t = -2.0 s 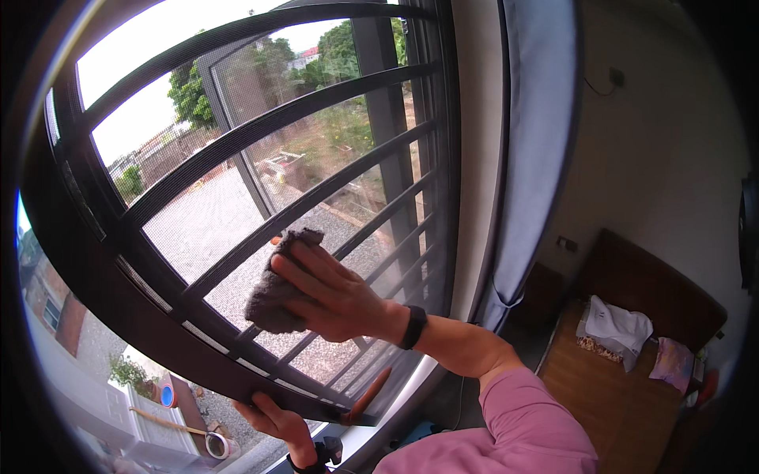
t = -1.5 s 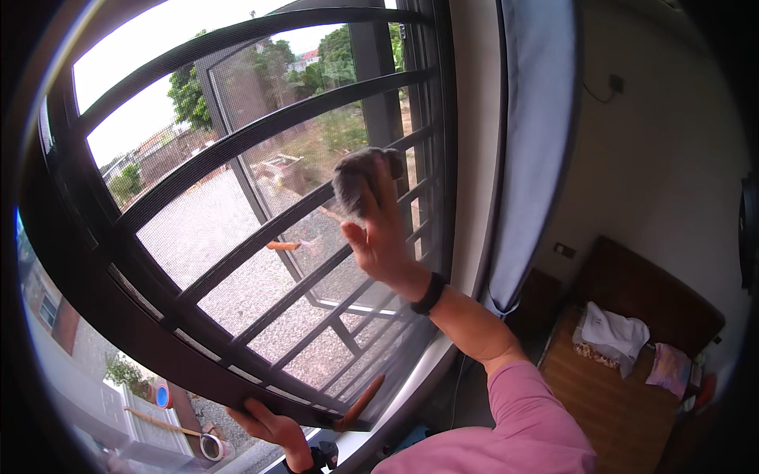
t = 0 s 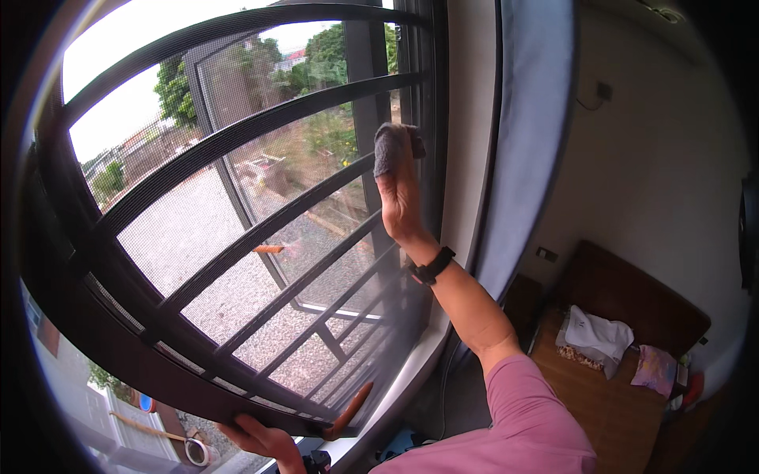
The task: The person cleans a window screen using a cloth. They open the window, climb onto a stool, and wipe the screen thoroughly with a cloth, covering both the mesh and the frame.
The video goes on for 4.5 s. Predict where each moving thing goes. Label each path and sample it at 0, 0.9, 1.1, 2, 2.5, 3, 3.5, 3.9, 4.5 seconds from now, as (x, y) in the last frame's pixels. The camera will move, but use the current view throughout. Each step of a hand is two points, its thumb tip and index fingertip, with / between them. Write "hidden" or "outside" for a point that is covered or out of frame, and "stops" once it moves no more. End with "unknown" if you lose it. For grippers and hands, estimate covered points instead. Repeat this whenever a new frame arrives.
grey cleaning cloth: (396, 147) (354, 179) (235, 334) hidden hidden outside (442, 21) (438, 230) (441, 237)
dark-framed barred window screen: (291, 219) (277, 235) (282, 231) (265, 148) (287, 194) (287, 200) (295, 201) (302, 199) (299, 219)
left hand: (231, 414)/(214, 399) (239, 408)/(226, 394) (240, 406)/(227, 393) (250, 385)/(225, 364) (241, 403)/(223, 388) (243, 416)/(226, 405) (234, 425)/(212, 411) (226, 423)/(207, 405) (228, 418)/(212, 399)
right hand: (387, 167)/(400, 132) (337, 215)/(347, 172) (255, 356)/(227, 344) unknown

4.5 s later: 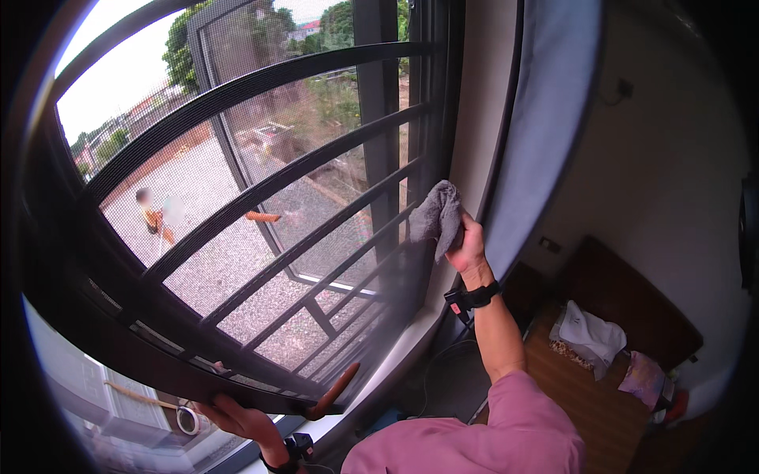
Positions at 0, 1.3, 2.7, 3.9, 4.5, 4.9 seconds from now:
grey cleaning cloth: (439, 217) (290, 247) (218, 357) (416, 146) (435, 130) (307, 253)
dark-framed barred window screen: (291, 190) (285, 189) (244, 210) (270, 196) (274, 187) (268, 190)
left hand: (208, 393)/(194, 373) (216, 392)/(204, 373) (180, 423)/(194, 341) (198, 403)/(214, 356) (202, 396)/(217, 360) (195, 402)/(205, 363)
right hand: (459, 206)/(441, 197) (295, 256)/(282, 227) (245, 366)/(204, 379) (390, 151)/(399, 128) (417, 126)/(427, 107) (307, 265)/(317, 219)

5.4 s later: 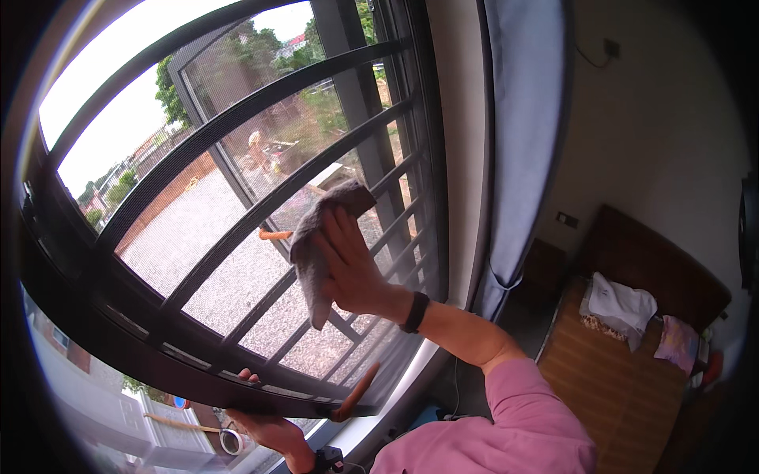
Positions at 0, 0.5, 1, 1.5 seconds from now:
grey cleaning cloth: (324, 243) (429, 226) (436, 161) (372, 263)
right hand: (326, 261)/(322, 220) (424, 215)/(432, 202) (433, 160)/(434, 143) (346, 307)/(347, 276)

